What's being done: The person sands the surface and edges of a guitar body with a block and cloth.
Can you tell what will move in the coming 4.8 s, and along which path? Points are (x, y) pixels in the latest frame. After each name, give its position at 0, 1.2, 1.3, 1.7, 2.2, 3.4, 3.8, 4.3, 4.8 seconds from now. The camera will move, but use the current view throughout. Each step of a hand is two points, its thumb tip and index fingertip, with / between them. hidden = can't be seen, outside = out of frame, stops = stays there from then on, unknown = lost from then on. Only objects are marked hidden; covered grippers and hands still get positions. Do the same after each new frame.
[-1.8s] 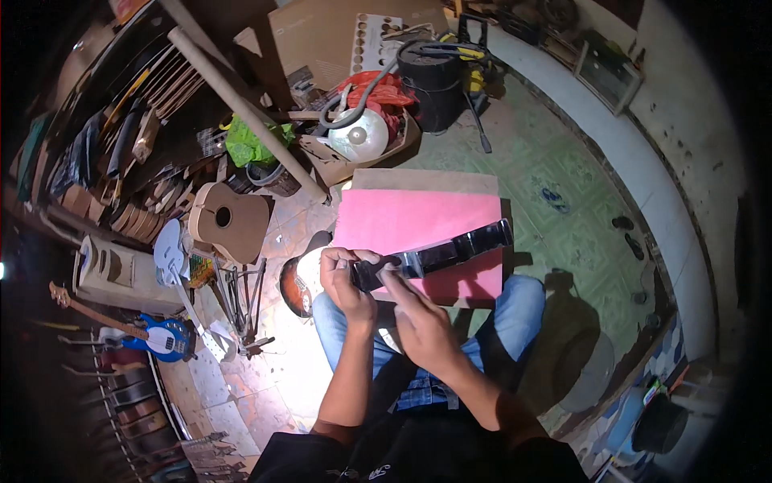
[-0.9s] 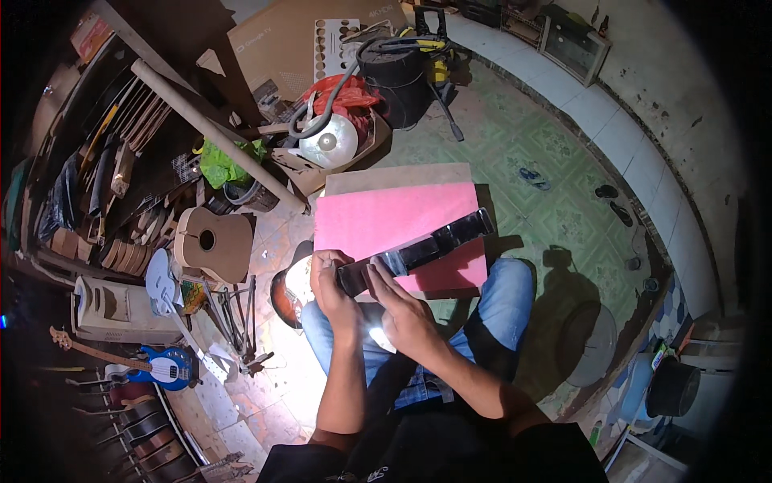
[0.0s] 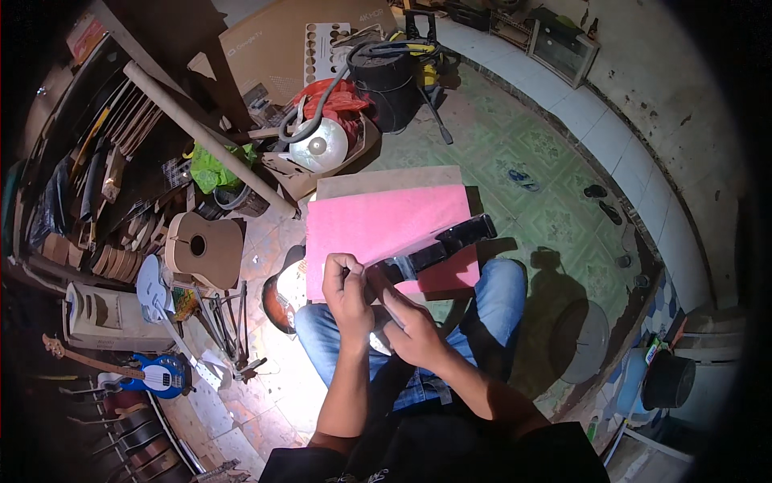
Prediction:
black guitar body: (428, 254) (428, 253) (428, 254) (428, 249) (423, 252) (399, 244) (388, 250) (383, 251) (396, 267)
sanding block with sandpaper: (375, 279) (366, 280) (372, 287) (364, 268) (384, 269) (476, 206) (468, 270) (440, 314) (489, 245)
left hand: (355, 269)/(357, 271) (346, 269)/(362, 274) (345, 272)/(362, 276) (350, 269)/(363, 274) (336, 266)/(354, 269) (357, 243)/(315, 247) (328, 197)/(315, 200) (389, 195)/(374, 182) (436, 244)/(440, 203)
right hand: (391, 319)/(376, 281) (394, 318)/(374, 273) (394, 320)/(375, 276) (391, 310)/(367, 269) (398, 309)/(381, 266) (468, 218)/(470, 197) (448, 278)/(464, 253) (432, 326)/(431, 301) (484, 265)/(477, 230)

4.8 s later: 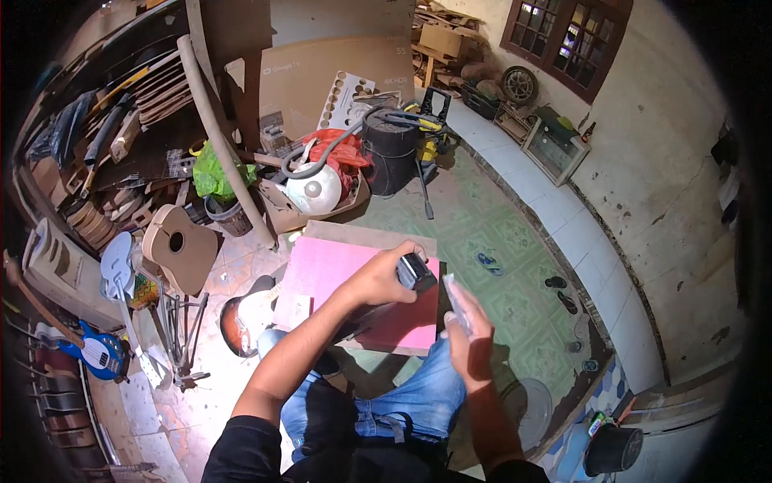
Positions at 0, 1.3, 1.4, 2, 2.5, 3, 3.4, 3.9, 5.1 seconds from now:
black guitar body: (374, 309) (348, 302) (349, 300) (343, 299) (334, 301) (343, 301) (347, 300) (344, 301) (379, 285)
sanding block with sandpaper: (457, 302) (443, 288) (446, 284) (463, 259) (446, 272) (450, 286) (451, 286) (444, 285) (360, 306)
left hand: (412, 296)/(422, 264) (428, 315)/(443, 286) (428, 315)/(444, 288) (424, 313)/(442, 284) (419, 310)/(433, 279) (426, 310)/(435, 283) (427, 313)/(440, 286) (427, 317)/(439, 288) (368, 318)/(370, 276)
right hand: (450, 317)/(450, 288) (465, 311)/(434, 292) (465, 315)/(438, 297) (471, 289)/(453, 265) (456, 303)/(437, 275) (459, 321)/(438, 290) (461, 322)/(440, 295) (452, 321)/(440, 294) (382, 333)/(354, 303)

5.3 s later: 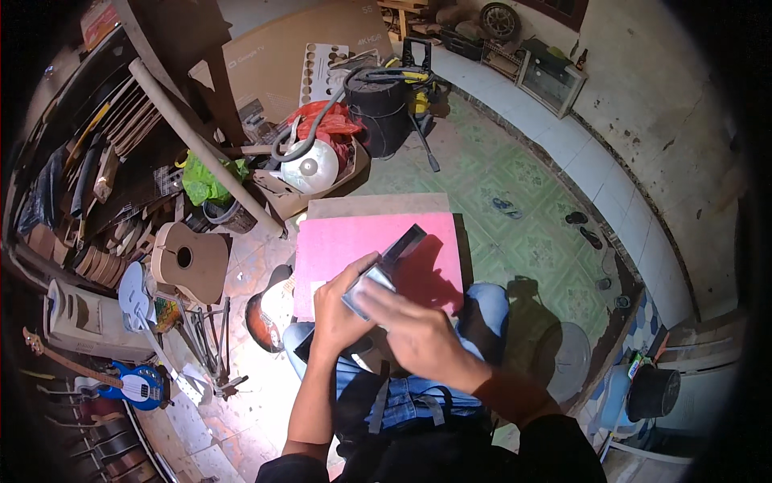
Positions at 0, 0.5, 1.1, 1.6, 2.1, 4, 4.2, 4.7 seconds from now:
black guitar body: (384, 266) (370, 283) (367, 285) (370, 277) (376, 269) (339, 294) (334, 303) (337, 313)
sanding block with sandpaper: (373, 290) (380, 288) (379, 304) (381, 293) (368, 292) (329, 318) (357, 273) (353, 291)
left hand: (383, 300)/(374, 254) (383, 306)/(373, 260) (383, 300)/(378, 261) (382, 294)/(379, 256) (385, 301)/(368, 254) (346, 336)/(314, 281) (338, 337)/(310, 286) (336, 346)/(323, 310)
right hand: (398, 322)/(362, 295) (399, 320)/(365, 292) (397, 335)/(363, 318) (402, 330)/(362, 309) (392, 318)/(357, 299) (366, 330)/(331, 307) (381, 296)/(351, 272) (379, 305)/(347, 293)

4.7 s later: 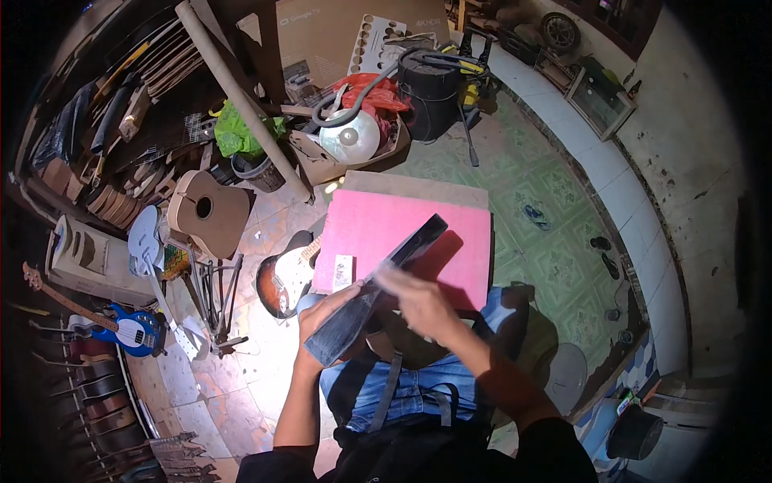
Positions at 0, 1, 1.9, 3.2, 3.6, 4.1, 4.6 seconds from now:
sanding block with sandpaper: (386, 275) (369, 283) (389, 268) (452, 226) (441, 230) (432, 236) (449, 226)
left hand: (360, 330)/(355, 291) (360, 324)/(346, 297) (354, 317)/(345, 306) (361, 324)/(344, 297) (359, 326)/(344, 298) (359, 333)/(339, 297) (352, 326)/(333, 296)
right hand: (409, 294)/(380, 277) (398, 310)/(370, 280) (408, 291)/(379, 275) (465, 249)/(450, 222) (453, 251)/(435, 226) (445, 256)/(426, 235) (457, 245)/(443, 220)

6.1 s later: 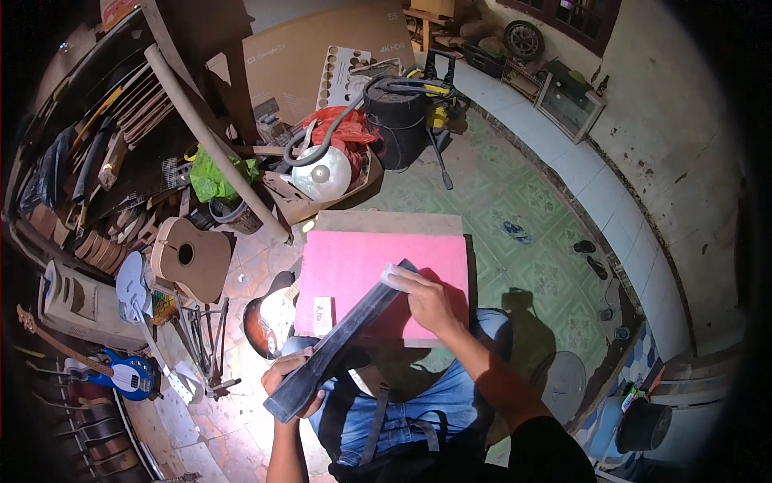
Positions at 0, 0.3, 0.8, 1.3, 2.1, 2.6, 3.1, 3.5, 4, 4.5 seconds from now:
sanding block with sandpaper: (396, 277) (394, 264) (420, 260) (423, 260) (343, 347) (322, 375) (344, 334) (344, 332) (337, 347) (353, 312)
left hand: (327, 388)/(300, 362) (317, 380)/(295, 357) (322, 383)/(296, 354) (324, 382)/(298, 355) (340, 373)/(314, 347) (345, 374)/(316, 347) (350, 370)/(325, 344) (355, 370)/(328, 339) (351, 370)/(324, 342) (324, 375)/(300, 351)
right hand: (417, 291)/(393, 275) (415, 279)/(389, 263) (430, 273)/(411, 256) (430, 277)/(413, 257) (379, 361)/(345, 335) (364, 399)/(320, 378) (374, 365)/(339, 344) (372, 373)/(339, 351) (365, 360)/(332, 345) (381, 322)/(349, 310)

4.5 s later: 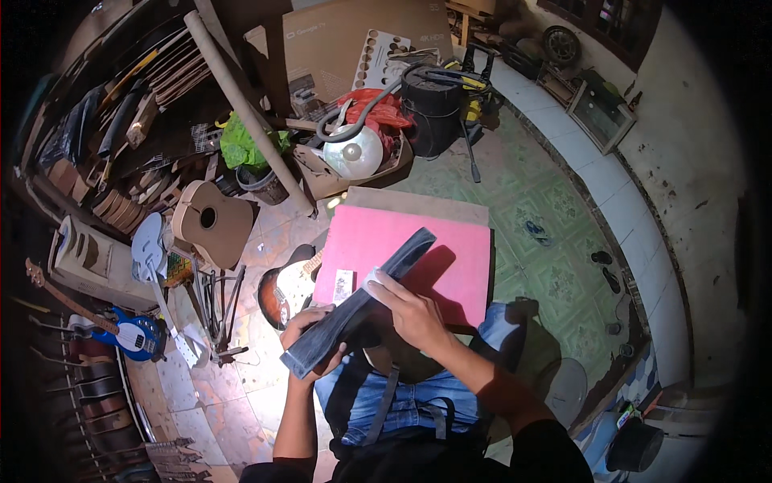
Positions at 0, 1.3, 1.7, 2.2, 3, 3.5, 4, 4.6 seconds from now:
black guitar body: (358, 302) (355, 298) (355, 301) (351, 304) (355, 304) (352, 306) (343, 303) (423, 257)
sanding block with sandpaper: (378, 284) (434, 235) (443, 236) (408, 253) (361, 308) (422, 244) (414, 224) (524, 189)
left hand: (342, 343)/(321, 316) (332, 342)/(310, 316) (335, 343)/(311, 319) (330, 346)/(307, 322) (344, 343)/(319, 316) (335, 349)/(312, 320) (305, 352)/(289, 326) (327, 290)/(338, 285)
right hand: (404, 297)/(375, 281) (446, 253)/(429, 230) (455, 257)/(438, 233) (428, 276)/(406, 254) (385, 322)/(352, 308) (438, 259)/(419, 238) (426, 224)/(414, 225) (536, 200)/(522, 198)

